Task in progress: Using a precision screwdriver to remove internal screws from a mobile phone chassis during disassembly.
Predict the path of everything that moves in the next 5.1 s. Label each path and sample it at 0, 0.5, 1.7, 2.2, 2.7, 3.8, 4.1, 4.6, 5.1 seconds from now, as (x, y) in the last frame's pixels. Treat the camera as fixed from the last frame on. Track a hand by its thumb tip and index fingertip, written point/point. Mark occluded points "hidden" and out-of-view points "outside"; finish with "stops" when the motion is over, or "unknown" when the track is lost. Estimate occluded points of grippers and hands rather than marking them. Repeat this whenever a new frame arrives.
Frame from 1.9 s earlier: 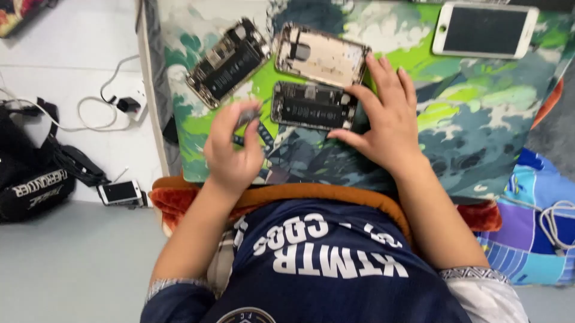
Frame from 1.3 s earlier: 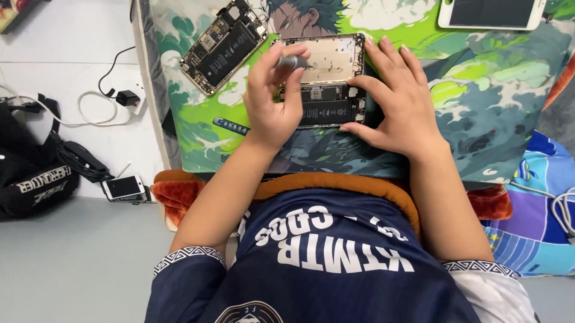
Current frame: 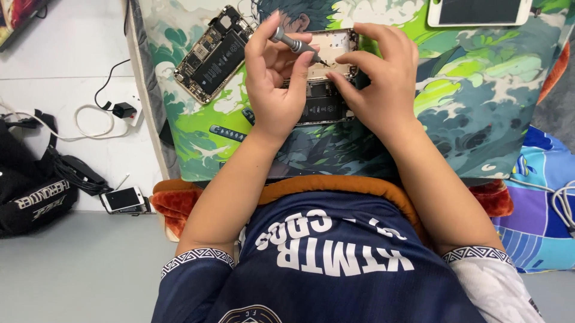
gray precision screwdriver: (297, 46) (299, 47) (309, 55) (315, 60) (317, 62) (350, 88) stops
left hand: (307, 56)/(278, 22) (309, 57)/(280, 23) (320, 69)/(300, 36) (323, 72)/(308, 44) (325, 72)/(314, 47) (352, 98)/(351, 80) stops
right hand: (329, 70)/(341, 62) (322, 74)/(333, 60) (327, 67)/(334, 70) (328, 68)/(333, 70) (329, 69)/(332, 71) (342, 115)/(364, 76) stops

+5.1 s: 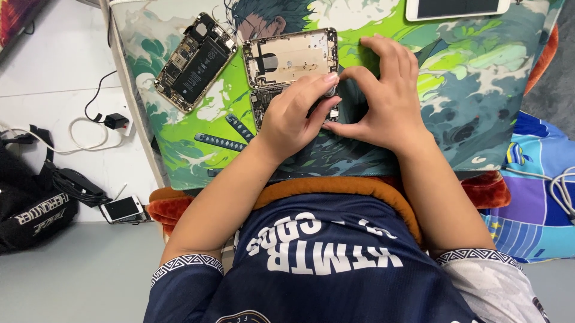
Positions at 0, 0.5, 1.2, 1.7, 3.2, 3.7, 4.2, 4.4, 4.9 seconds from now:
gray precision screwdriver: (329, 91) (330, 91) hidden hidden (253, 40) (287, 44) (311, 66) (319, 72) (317, 74)
left hand: (335, 100)/(329, 81) (335, 100)/(331, 81) (342, 106)/(356, 110) (366, 112)/(351, 106) (261, 48)/(227, 21) (295, 54)/(276, 29) (324, 78)/(301, 52) (328, 83)/(311, 59) (328, 85)/(306, 59)
right hand: (325, 113)/(345, 76) (325, 112)/(344, 77) (332, 111)/(349, 72) (341, 106)/(345, 77) (312, 115)/(321, 62) (316, 113)/(328, 62) (332, 80)/(338, 65) (341, 76)/(344, 77) (336, 80)/(343, 79)

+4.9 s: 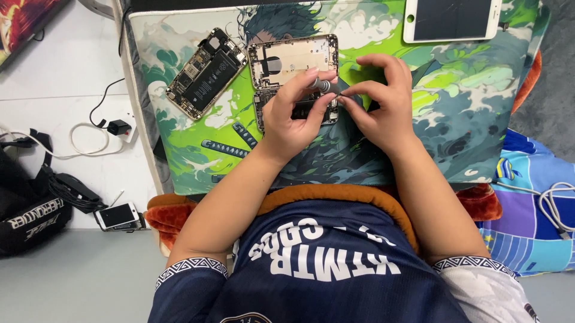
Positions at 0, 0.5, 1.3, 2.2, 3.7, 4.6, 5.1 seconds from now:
gray precision screwdriver: (323, 86) (329, 91) (323, 102) hidden hidden (288, 53) (300, 68)
left hand: (332, 97)/(313, 73) (336, 100)/(327, 81) (328, 109)/(326, 94) (354, 116)/(351, 105) (336, 107)/(356, 96) (299, 65)/(278, 39) (306, 76)/(293, 58)
right hand: (338, 93)/(345, 93) (339, 95)/(345, 94) (326, 128)/(345, 86) (337, 117)/(349, 98) (333, 120)/(350, 98) (326, 121)/(346, 96) (309, 71)/(319, 70)

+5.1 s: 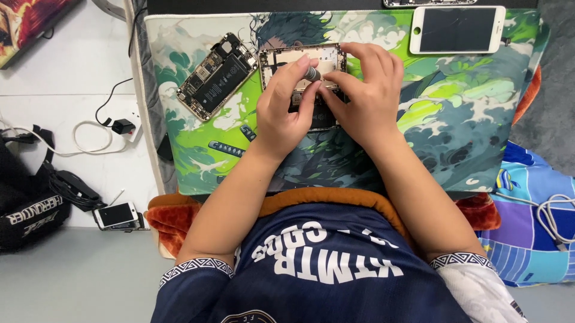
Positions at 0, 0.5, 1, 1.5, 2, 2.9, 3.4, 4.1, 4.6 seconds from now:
gray precision screwdriver: (312, 74) (314, 75) (312, 74) (313, 74) (313, 75) (313, 75) (337, 105) stops
left hand: (316, 81)/(306, 64) (319, 83)/(310, 64) (317, 82)/(307, 62) (318, 83)/(308, 63) (319, 85)/(308, 63) (319, 86)/(304, 63) (345, 113)/(345, 94) (342, 116)/(342, 93) (341, 117)/(347, 91)
right hand: (318, 77)/(328, 76) (322, 78)/(328, 77) (322, 78)/(326, 81) (321, 80)/(326, 83) (321, 82)/(324, 84) (320, 86)/(326, 72) (342, 129)/(361, 100) (335, 128)/(355, 101) (336, 122)/(352, 103)

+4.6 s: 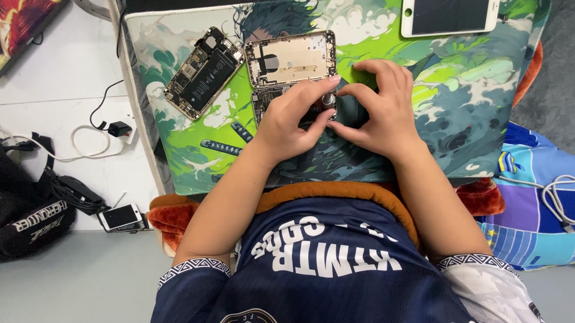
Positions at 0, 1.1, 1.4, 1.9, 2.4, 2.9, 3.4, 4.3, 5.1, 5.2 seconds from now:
gray precision screwdriver: (328, 99) (319, 89) (318, 91) (321, 92) (322, 93) (326, 97) (326, 96) (331, 99) hidden hidden
left hand: (331, 109)/(334, 82) (328, 99)/(308, 64) (327, 101)/(305, 66) (330, 102)/(310, 69) (331, 102)/(312, 69) (332, 109)/(328, 85) (330, 106)/(326, 83) (341, 122)/(346, 110) (345, 121)/(342, 127) (337, 117)/(342, 121)
right hand: (328, 114)/(343, 93) (336, 108)/(338, 110) (336, 109)/(339, 108) (337, 108)/(340, 109) (336, 111)/(340, 107) (331, 122)/(345, 101) stops

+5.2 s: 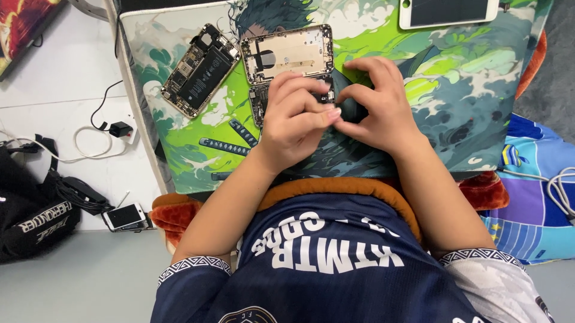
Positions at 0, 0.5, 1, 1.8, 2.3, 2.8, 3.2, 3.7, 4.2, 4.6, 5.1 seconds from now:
gray precision screwdriver: hidden hidden (248, 43) (274, 51) (318, 84) (326, 93) (357, 120) (297, 72) (308, 74) (310, 75) (304, 80)
left hand: (334, 112)/(339, 116) (327, 116)/(345, 112) (261, 53)/(217, 22) (285, 64)/(264, 34) (330, 97)/(316, 65) (333, 101)/(331, 77) (350, 124)/(379, 129) (309, 84)/(277, 51) (320, 91)/(292, 53) (322, 92)/(296, 55) (313, 91)/(292, 65)
right hand: (332, 110)/(343, 99) (335, 107)/(343, 96) (326, 117)/(342, 100) (331, 112)/(343, 99) (330, 98)/(332, 96) (330, 99)/(336, 100) (328, 111)/(340, 103) (327, 106)/(339, 88) (333, 95)/(336, 94) (331, 96)/(335, 97) (327, 120)/(340, 84)

